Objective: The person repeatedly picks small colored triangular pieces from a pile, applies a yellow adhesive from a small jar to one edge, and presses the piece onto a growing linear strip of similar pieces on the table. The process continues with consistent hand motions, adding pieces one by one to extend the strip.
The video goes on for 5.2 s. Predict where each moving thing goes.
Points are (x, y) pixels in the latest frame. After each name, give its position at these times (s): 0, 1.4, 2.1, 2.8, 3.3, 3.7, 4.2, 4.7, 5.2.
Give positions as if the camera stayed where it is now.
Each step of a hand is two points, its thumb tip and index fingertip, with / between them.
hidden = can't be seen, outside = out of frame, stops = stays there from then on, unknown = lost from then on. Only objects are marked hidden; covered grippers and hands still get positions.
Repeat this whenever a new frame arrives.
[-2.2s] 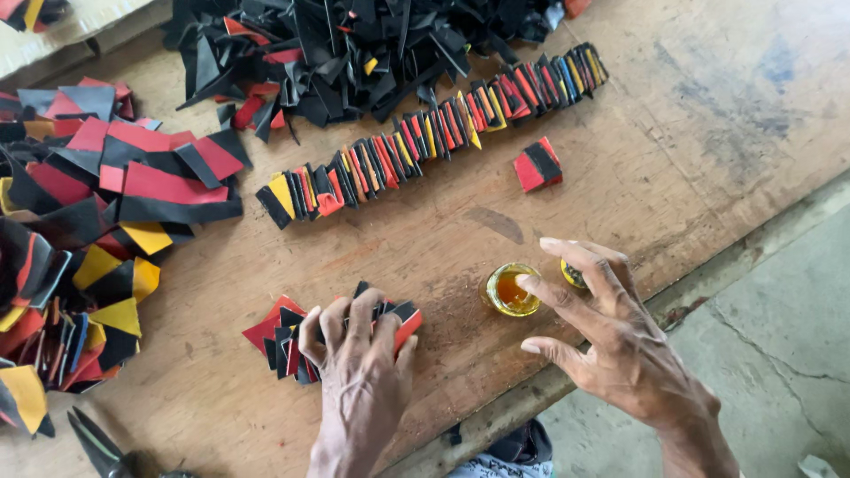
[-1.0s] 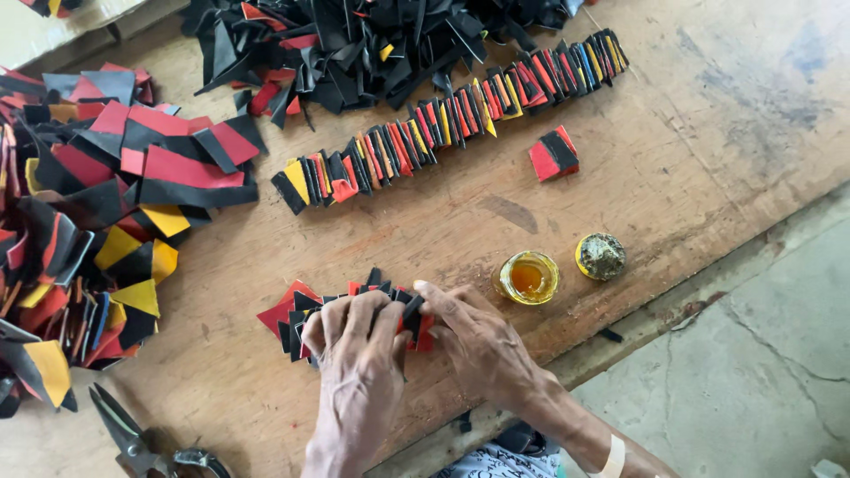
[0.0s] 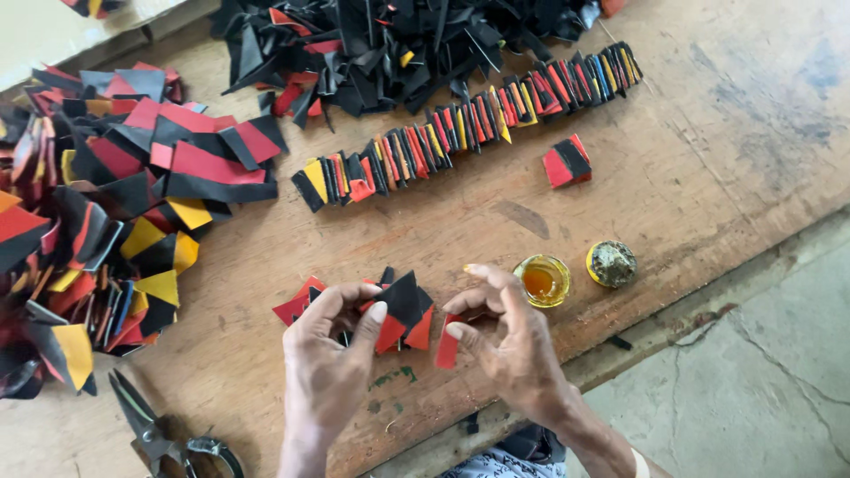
narrow red strip piece: (448, 341) (454, 342) (442, 331) (456, 288) (477, 253) (479, 265) (462, 218) (512, 236) (527, 240)
black piece with red corner: (397, 308) (403, 319) (407, 345) (431, 274) (467, 234) (466, 238) stops
left hand: (381, 309)/(377, 294) (393, 325)/(391, 300) (392, 319)/(414, 314) (446, 287)/(438, 267) (475, 251)/(459, 225) (472, 256)/(500, 228) (461, 225)/(467, 212) (497, 244)/(500, 220) (512, 243)/(515, 223)
right hand: (449, 330)/(471, 267) (450, 326)/(453, 265) (443, 312)/(464, 247) (550, 310)/(547, 257) (565, 311)/(556, 278) (564, 308)/(546, 281) (584, 346)/(581, 300) (555, 331)/(586, 227) (544, 335)/(567, 242)

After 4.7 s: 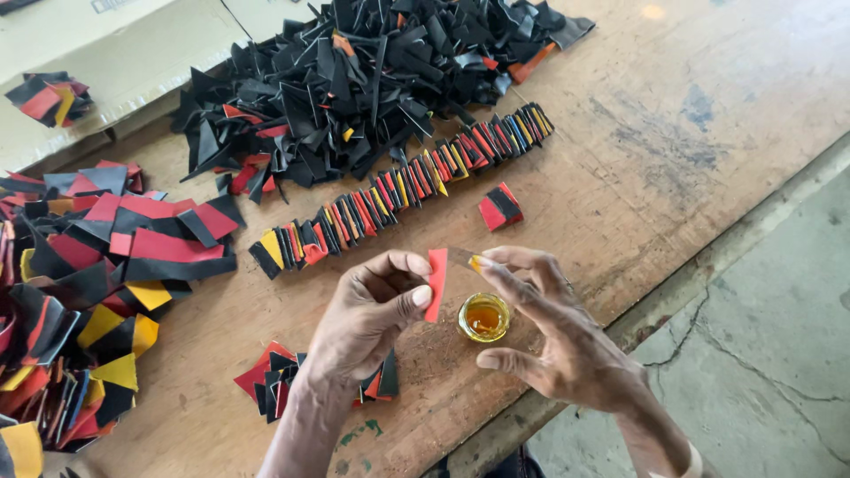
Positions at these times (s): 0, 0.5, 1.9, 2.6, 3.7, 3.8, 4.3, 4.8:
narrow red strip piece: (436, 284) (447, 286) (502, 204) (502, 211) stops
black piece with red corner: (409, 297) (409, 297) (409, 297) (409, 297) (454, 282) (454, 282) (457, 281) (490, 221)
left hand: (420, 292)/(423, 271) (430, 290)/(433, 272) (490, 217)/(502, 206) (416, 277)/(407, 257) (450, 283)/(452, 253) (451, 283)/(453, 253) (456, 285)/(453, 257) (477, 234)/(482, 224)
right hand: (481, 365)/(486, 269) (470, 371)/(466, 284) (586, 234)/(636, 164) (569, 276)/(584, 219) (487, 330)/(491, 284) (493, 329)/(497, 296) (499, 329)/(487, 290) (583, 244)/(620, 181)

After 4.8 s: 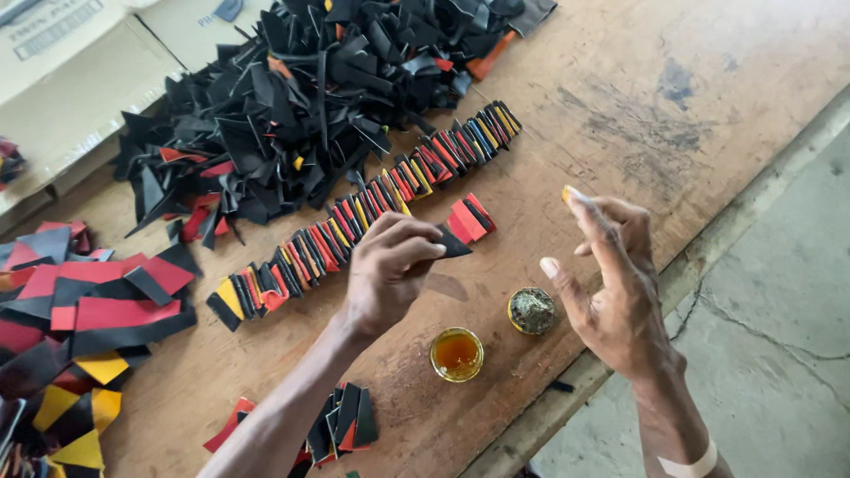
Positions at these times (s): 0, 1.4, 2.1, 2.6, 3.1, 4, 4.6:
black piece with red corner: (449, 243) (465, 220) stops
narrow black piece: hidden hidden (372, 406) (375, 411) (390, 400) (407, 400) (389, 361)
left hand: (437, 257)/(439, 249) (321, 431)/(300, 380) (319, 449)/(319, 415) (367, 435)/(357, 404) (380, 417)/(377, 401) (391, 401)/(397, 376) (376, 365)/(374, 338)
right hand: (545, 264)/(574, 196) (361, 435)/(353, 353) (386, 412)/(358, 352) (457, 406)/(426, 354) (471, 393)/(437, 349) (443, 453)/(412, 382) outside/(406, 438)

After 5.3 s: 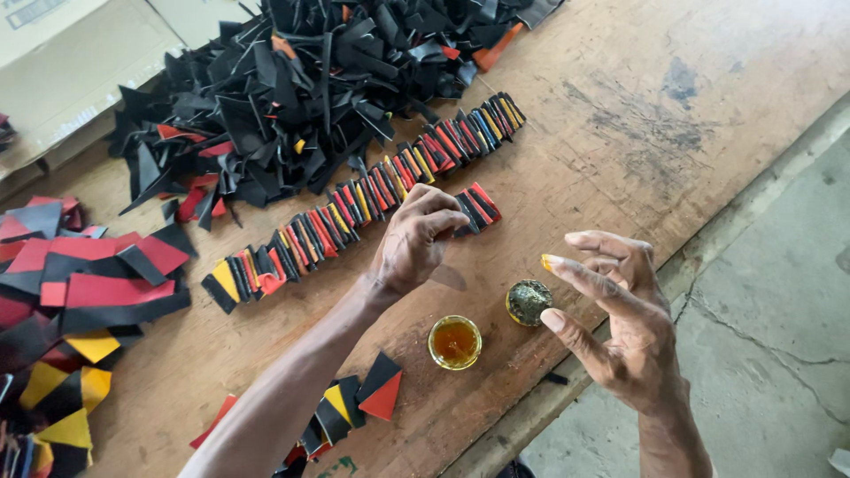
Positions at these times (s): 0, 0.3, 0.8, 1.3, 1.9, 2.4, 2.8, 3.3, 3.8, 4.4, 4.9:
black and orange-red triangular piece: (380, 388) (380, 388) (380, 388) (376, 349) (387, 345) (377, 318) (382, 316) (399, 325) (412, 252) (457, 214) (448, 219)
left hand: (454, 231)/(466, 221) (454, 228)/(466, 218) (383, 375)/(379, 337) (388, 350)/(366, 312) (379, 338)/(380, 292) (367, 315)/(360, 273) (373, 314)/(366, 271) (388, 321)/(383, 276) (415, 271)/(413, 262) (453, 239)/(460, 228) (365, 285)/(371, 262)
right hand: (546, 315)/(555, 262) (545, 314)/(551, 262) (531, 337)/(537, 284) (484, 386)/(476, 329) (428, 387)/(412, 332) (414, 422)/(381, 379) (420, 409)/(384, 372) (443, 351)/(420, 324) (526, 343)/(517, 309) (563, 305)/(562, 261) (462, 433)/(466, 348)

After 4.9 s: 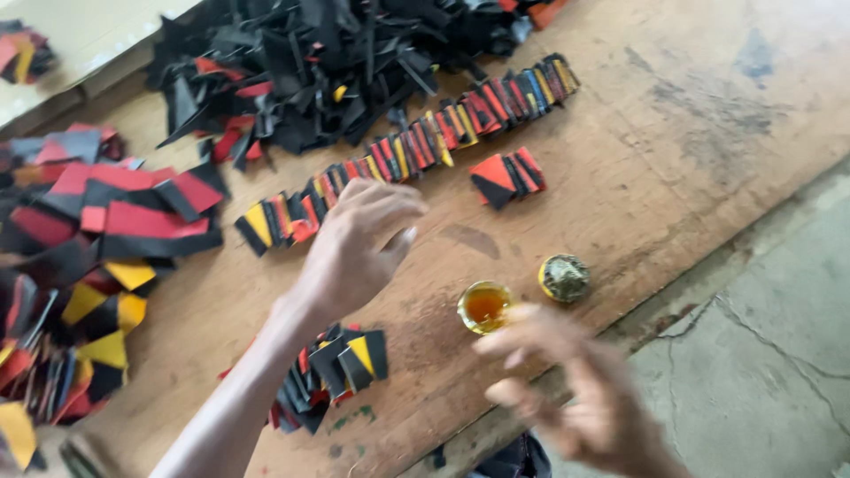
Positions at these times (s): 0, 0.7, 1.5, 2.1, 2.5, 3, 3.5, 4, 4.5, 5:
black strip piece: (377, 355) (381, 358) (383, 358) (387, 351) (389, 347) (380, 351) (392, 352) (409, 339) (426, 361) (422, 331)
left hand: (409, 236)/(418, 213) (335, 405)/(323, 344) (333, 402)/(338, 338) (350, 405)/(352, 336) (351, 396)/(347, 336) (356, 379)/(339, 333) (384, 356)/(390, 329) (401, 347)/(403, 314) (415, 353)/(420, 314) (413, 327)/(414, 287)
right hand: (502, 386)/(516, 303) (364, 379)/(364, 288) (369, 377)/(353, 296) (407, 343)/(371, 286) (388, 348)/(376, 279) (481, 361)/(461, 316) (489, 352)/(480, 308) (553, 396)/(588, 322) (462, 421)/(445, 331) (455, 442)/(428, 381)

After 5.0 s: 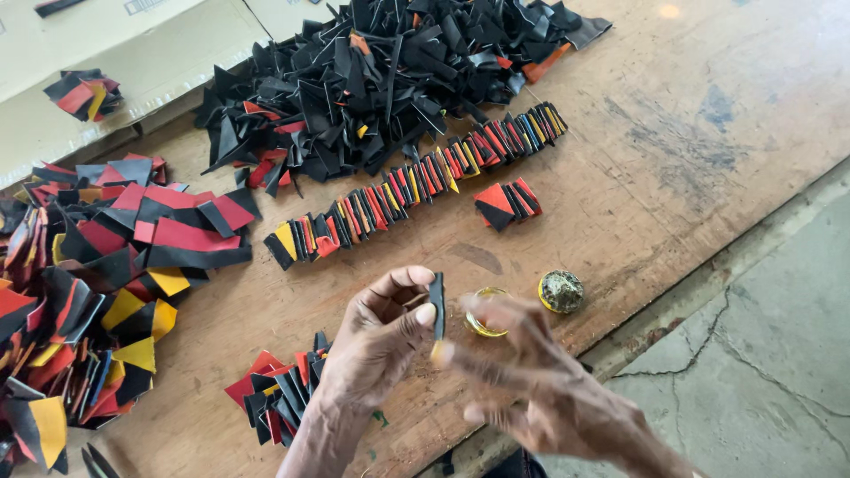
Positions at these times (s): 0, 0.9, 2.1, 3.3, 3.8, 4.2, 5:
black strip piece: (437, 307) (502, 206) stops
black and yellow piece: (385, 351) (385, 351) (409, 328) (446, 309) (451, 249) (493, 204) (486, 198)
left hand: (427, 311)/(428, 280) (497, 215)/(505, 205) (399, 331)/(396, 320) (440, 305)/(443, 280) (449, 265)/(444, 254) (487, 222)/(487, 215) (412, 239)/(425, 221)
right hand: (465, 418)/(442, 352) (557, 347)/(553, 301) (533, 375)/(505, 318) (473, 375)/(466, 288) (564, 342)/(571, 289) (579, 305)/(593, 252) (472, 379)/(483, 307)

